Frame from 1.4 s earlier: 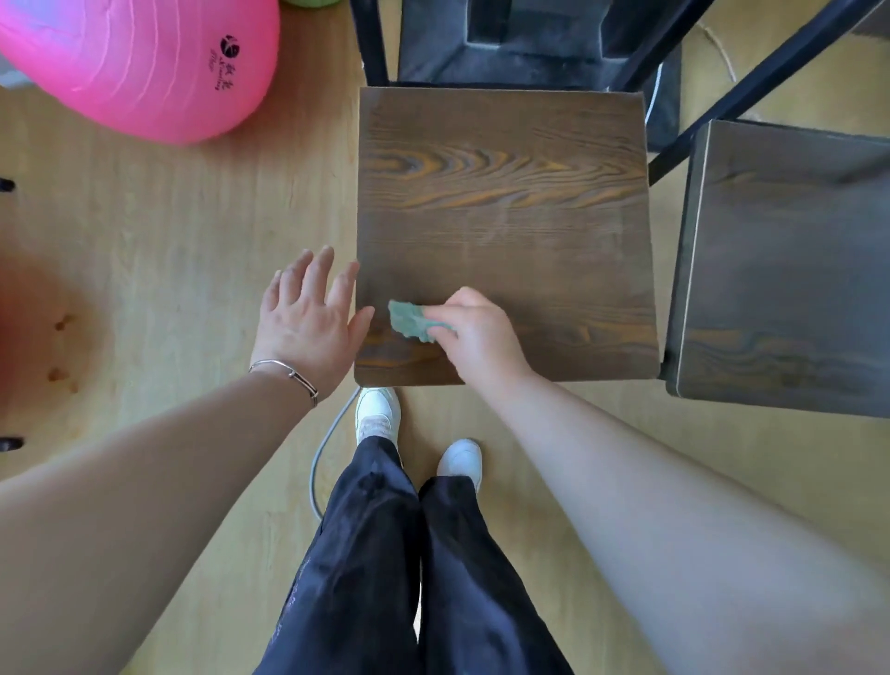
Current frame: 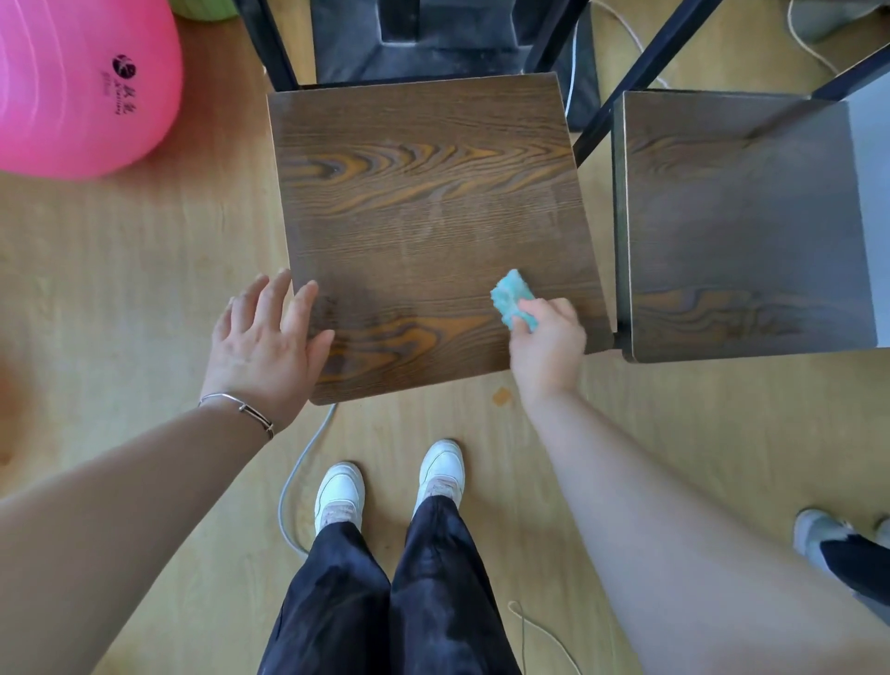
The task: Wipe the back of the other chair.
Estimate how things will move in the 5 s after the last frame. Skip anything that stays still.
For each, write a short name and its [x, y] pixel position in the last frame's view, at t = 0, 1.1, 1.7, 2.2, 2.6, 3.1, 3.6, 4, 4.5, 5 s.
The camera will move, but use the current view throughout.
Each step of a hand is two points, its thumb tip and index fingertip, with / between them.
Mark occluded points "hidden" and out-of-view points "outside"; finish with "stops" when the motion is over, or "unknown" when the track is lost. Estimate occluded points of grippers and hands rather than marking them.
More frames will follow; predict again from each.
small light green cloth: [512, 298] [441, 316] [288, 463] [422, 363] hidden hidden hidden hidden hidden hidden
left hand: [322, 334]/[301, 290] [267, 355]/[247, 309] [209, 392]/[187, 342] outside unknown
right hand: [518, 327]/[518, 309] [451, 335]/[449, 319] [315, 465]/[302, 454] [460, 399]/[450, 370] unknown

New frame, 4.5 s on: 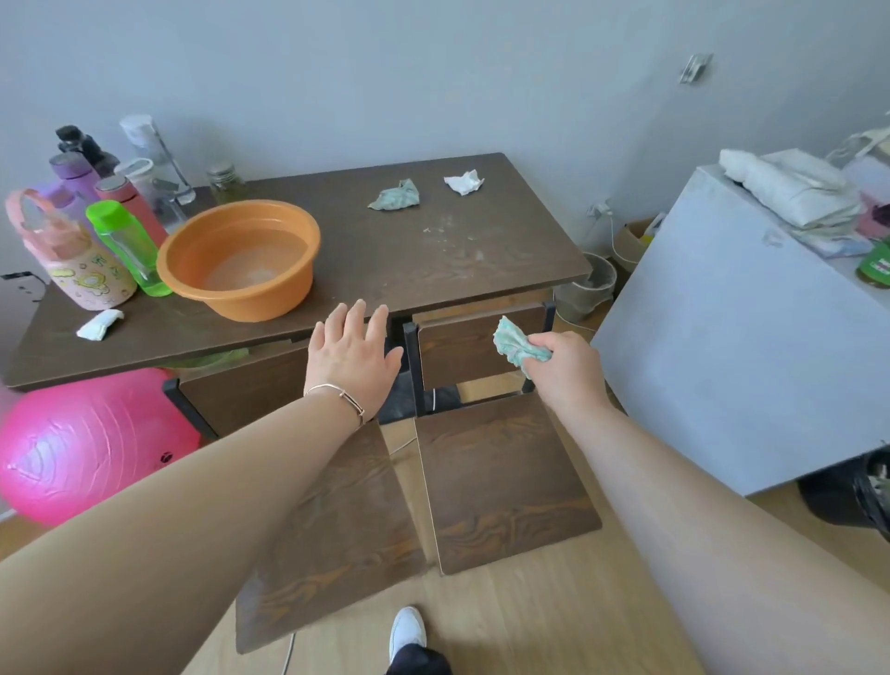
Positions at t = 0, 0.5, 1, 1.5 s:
small light green cloth: [516, 342] [496, 278] [463, 240] [446, 250]
left hand: [397, 343]/[379, 301] [391, 277]/[379, 248] [390, 255]/[371, 236] [405, 272]/[384, 259]
right hand: [524, 352]/[532, 333] [503, 286]/[511, 272] [470, 247]/[473, 239] [455, 261]/[454, 250]

